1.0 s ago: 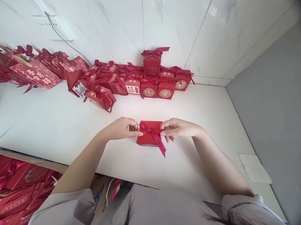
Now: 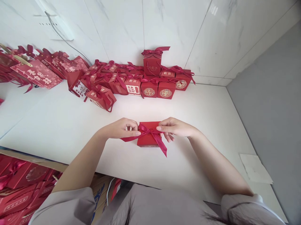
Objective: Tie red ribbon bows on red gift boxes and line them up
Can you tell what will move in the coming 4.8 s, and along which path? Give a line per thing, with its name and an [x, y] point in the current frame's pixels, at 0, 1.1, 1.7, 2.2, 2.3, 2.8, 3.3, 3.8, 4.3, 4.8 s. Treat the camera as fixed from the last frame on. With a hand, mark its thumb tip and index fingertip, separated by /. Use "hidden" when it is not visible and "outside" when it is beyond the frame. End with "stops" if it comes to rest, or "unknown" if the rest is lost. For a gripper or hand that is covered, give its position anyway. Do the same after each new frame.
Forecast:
red gift box with ribbon bow: [150, 134] [152, 136] [154, 134] [159, 116] [161, 113] [159, 124] [152, 146] [153, 146] [160, 148] [160, 147]
left hand: [140, 135]/[132, 137] [132, 147]/[133, 142] [144, 148]/[145, 114] [152, 124]/[151, 104] [153, 117]/[153, 101] [155, 136]/[152, 113] [139, 145]/[147, 118] [157, 141]/[156, 140] [164, 147]/[161, 145] [164, 147]/[160, 145]
right hand: [157, 129]/[161, 137] [160, 123]/[161, 126] [165, 144]/[153, 119] [159, 124]/[163, 102] [161, 121]/[166, 100] [170, 130]/[164, 121] [173, 126]/[169, 126] [171, 136]/[163, 137] [171, 140]/[172, 145] [170, 145]/[175, 153]

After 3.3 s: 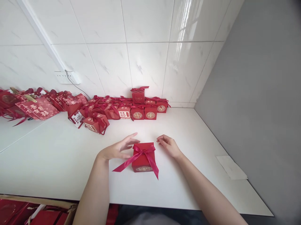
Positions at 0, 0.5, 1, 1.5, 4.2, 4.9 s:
red gift box with ribbon bow: [143, 157] [144, 157] [150, 157] stops
left hand: [132, 156]/[138, 134] [147, 150]/[146, 150] [153, 155]/[151, 154] [153, 155]/[150, 154] [149, 140]/[155, 135] [149, 153]/[147, 152]
right hand: [160, 140]/[158, 141] [157, 142]/[151, 146] [157, 146]/[159, 152] [157, 151]/[162, 157] stops

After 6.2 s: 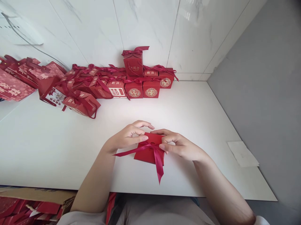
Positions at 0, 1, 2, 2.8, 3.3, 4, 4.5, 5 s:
red gift box with ribbon bow: [150, 149] [150, 147] [158, 146] [155, 139] [155, 135] [151, 130] [154, 126] [154, 125]
left hand: [148, 137]/[146, 146] [147, 135]/[143, 144] [153, 133]/[146, 142] [144, 126]/[147, 127] [141, 133]/[138, 135] [138, 129]/[138, 135] [139, 129]/[138, 139] [146, 144]/[146, 149]
right hand: [161, 145]/[169, 155] [161, 142]/[163, 153] [167, 128]/[167, 145] [171, 128]/[167, 135] [165, 152]/[163, 115] [158, 146]/[166, 111] [154, 140]/[167, 110] [154, 138]/[167, 110]

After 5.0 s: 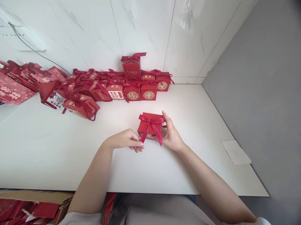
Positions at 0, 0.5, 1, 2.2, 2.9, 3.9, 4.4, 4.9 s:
red gift box with ribbon bow: [151, 126] [152, 126] [152, 127] [144, 114] [144, 112] [142, 110] [147, 112] [149, 113]
left hand: [144, 144]/[144, 149] [144, 139]/[141, 141] [148, 138]/[144, 114] [133, 114]/[138, 113] [134, 111]/[139, 107] [137, 116]/[136, 107] [140, 120]/[139, 106] [140, 117]/[142, 110]
right hand: [151, 138]/[164, 111] [155, 136]/[167, 112] [156, 138]/[167, 112] [154, 121]/[153, 107] [153, 120]/[155, 106] [153, 124]/[155, 110] [152, 123]/[153, 109] [151, 124]/[159, 109]

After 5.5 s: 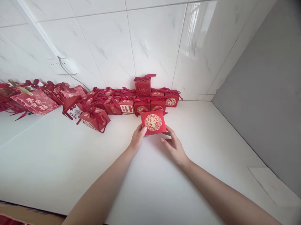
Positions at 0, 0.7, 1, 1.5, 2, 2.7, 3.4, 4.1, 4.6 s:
red gift box with ribbon bow: [153, 122] [156, 126] [156, 126] [157, 126] [157, 127] [153, 134] stops
left hand: [145, 126]/[149, 123] [146, 126]/[159, 134] [145, 125]/[159, 132] [145, 125]/[161, 133] [145, 129]/[150, 124] [150, 139]/[151, 121] [125, 117]/[139, 120] [130, 125]/[130, 126] [157, 148]/[154, 156]
right hand: [162, 138]/[163, 125] [164, 139]/[167, 123] [163, 139]/[167, 124] [167, 135]/[166, 124] [171, 137]/[164, 128] [168, 135]/[169, 134] [172, 132]/[171, 135] [169, 133]/[169, 135] [169, 134]/[169, 134]

